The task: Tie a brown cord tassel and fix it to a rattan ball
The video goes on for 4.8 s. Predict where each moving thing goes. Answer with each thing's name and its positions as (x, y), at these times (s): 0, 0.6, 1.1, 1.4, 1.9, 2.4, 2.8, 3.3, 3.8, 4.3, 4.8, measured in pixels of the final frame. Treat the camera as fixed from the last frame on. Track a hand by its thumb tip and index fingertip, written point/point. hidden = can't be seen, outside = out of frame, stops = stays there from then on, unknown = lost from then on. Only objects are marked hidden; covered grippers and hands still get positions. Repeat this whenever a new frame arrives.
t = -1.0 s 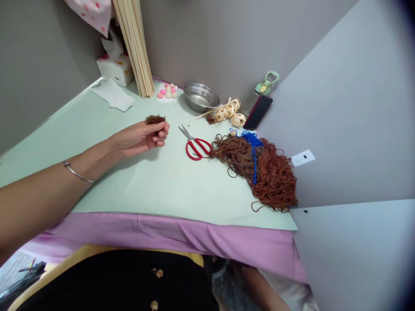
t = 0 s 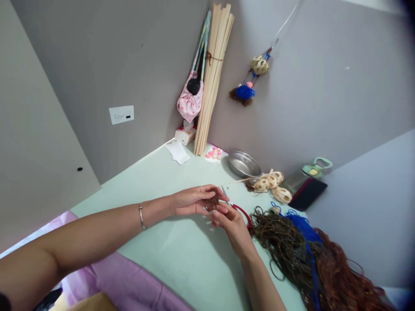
brown cord tassel: (211, 203) (208, 213) (209, 206) (209, 200) (207, 202) (208, 200) (214, 199) (211, 198) (206, 191) (205, 191) (209, 201)
left hand: (216, 192)/(222, 196) (218, 206)/(224, 216) (220, 202)/(222, 209) (216, 193)/(218, 197) (214, 189)/(215, 196) (213, 189)/(213, 195) (217, 199)/(217, 195) (216, 198)/(213, 196) (212, 189)/(207, 189) (211, 187)/(205, 188) (216, 197)/(210, 196)
right hand: (214, 211)/(211, 206) (210, 219)/(214, 223) (214, 207)/(215, 208) (211, 203)/(213, 204) (210, 205)/(210, 206) (217, 204)/(220, 207) (217, 205)/(218, 205) (223, 202)/(225, 205) (221, 205)/(223, 205) (242, 202)/(245, 204) (214, 211)/(214, 211)

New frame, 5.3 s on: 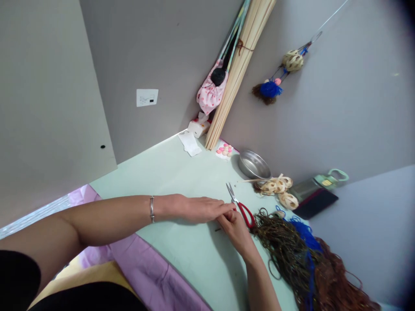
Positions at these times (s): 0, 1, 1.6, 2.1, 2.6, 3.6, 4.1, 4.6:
brown cord tassel: (215, 197) (206, 201) (204, 206) (201, 201) (203, 213) stops
woven rattan ball: (288, 200) (289, 200) (257, 198) (243, 205) (240, 205) (242, 204) (241, 204) (239, 204)
left hand: (229, 222)/(233, 222) (231, 191)/(227, 198) (232, 194)/(230, 200) (225, 186)/(228, 188) (228, 204)/(227, 202) (234, 201)/(228, 205) (231, 201)/(226, 198) (227, 201)/(223, 196)
right hand: (212, 212)/(220, 226) (283, 200)/(293, 198) (265, 204)/(258, 189) (255, 205)/(244, 192) (251, 201)/(239, 194) (253, 200)/(240, 193) (252, 199)/(240, 193) (249, 199)/(238, 193)

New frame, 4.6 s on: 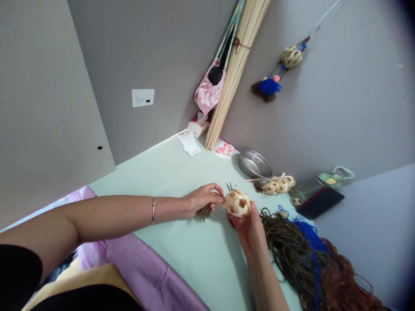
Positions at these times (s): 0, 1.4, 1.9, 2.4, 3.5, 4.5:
woven rattan ball: (238, 204) (240, 204) (235, 204) (238, 203) (232, 193) (231, 197)
left hand: (227, 200)/(222, 196) (231, 200)/(227, 199) (230, 201)/(224, 204) (234, 205)/(229, 207) (227, 199)/(223, 196) (228, 203)/(227, 193)
right hand: (249, 199)/(239, 193) (251, 199)/(239, 193) (246, 200)/(235, 194) (251, 201)/(240, 196) (229, 206)/(228, 202) (231, 205)/(227, 200)

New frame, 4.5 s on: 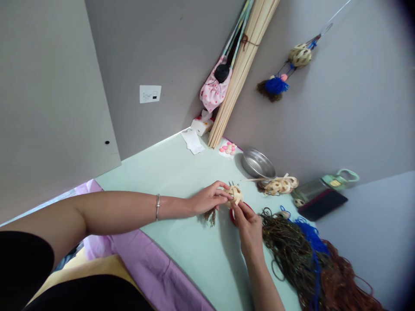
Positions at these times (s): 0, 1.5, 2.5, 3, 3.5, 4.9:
left hand: (231, 200)/(230, 191) (227, 205)/(234, 186) (231, 201)/(231, 199) (236, 197)/(234, 204) (235, 199)/(232, 205) (230, 195)/(226, 194)
right hand: (234, 203)/(229, 198) (238, 202)/(237, 201) (233, 205)/(231, 201) stops

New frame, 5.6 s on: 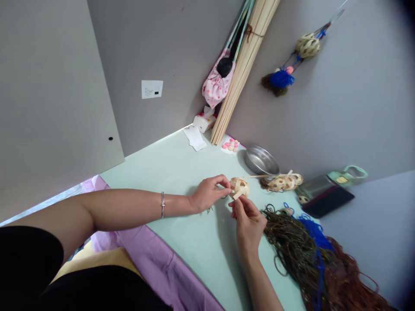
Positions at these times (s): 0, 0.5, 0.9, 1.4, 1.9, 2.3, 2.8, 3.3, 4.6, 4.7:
brown cord tassel: (209, 208) (212, 208) (209, 207) (214, 209) (212, 209) (211, 210) (212, 200) (216, 204) (223, 211) (224, 209)
woven rattan ball: (239, 188) (240, 189) (240, 189) (241, 187) (241, 187) (243, 188) (238, 180) (250, 190) stops
left hand: (233, 190)/(229, 190) (231, 194)/(234, 193) (233, 192)/(231, 191) (234, 203)/(240, 198) (239, 198)/(237, 197) (238, 196)/(236, 196) (235, 186)/(232, 188) (240, 192)/(240, 195) (243, 207)/(236, 209) (242, 206)/(236, 206)
right hand: (236, 197)/(234, 195) (235, 200)/(234, 195) (234, 201)/(232, 198) (240, 200)/(243, 194) (237, 201)/(237, 197) (237, 202)/(236, 199) (216, 205)/(217, 213) (238, 200)/(234, 191) (250, 200)/(248, 192) (250, 201)/(249, 189)

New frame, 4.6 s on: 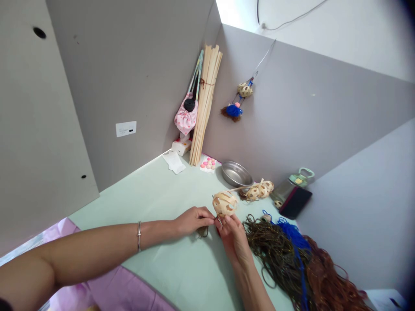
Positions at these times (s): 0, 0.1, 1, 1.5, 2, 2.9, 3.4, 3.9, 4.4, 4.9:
brown cord tassel: (203, 231) (203, 228) (210, 227) (220, 238) (242, 201) (248, 197) (243, 192) (253, 193) (248, 191) (237, 203)
woven rattan ball: (225, 204) (225, 204) (229, 208) (250, 206) (277, 173) (273, 166) (283, 166) (284, 161) (272, 162) (252, 165)
left hand: (219, 222)/(215, 226) (218, 221)/(215, 223) (215, 220)/(211, 220) (227, 231)/(221, 227) (239, 190)/(240, 190) (254, 185)/(239, 184) (257, 184)/(242, 181) (257, 196)/(253, 197) (251, 178)/(242, 187) (257, 183)/(250, 155)
right hand: (225, 214)/(223, 207) (224, 216)/(223, 204) (221, 219)/(222, 204) (241, 219)/(239, 202) (268, 187)/(267, 176) (259, 179)/(263, 168) (263, 178)/(267, 165) (280, 173)/(267, 180) (275, 173)/(268, 186) (256, 179)/(248, 186)

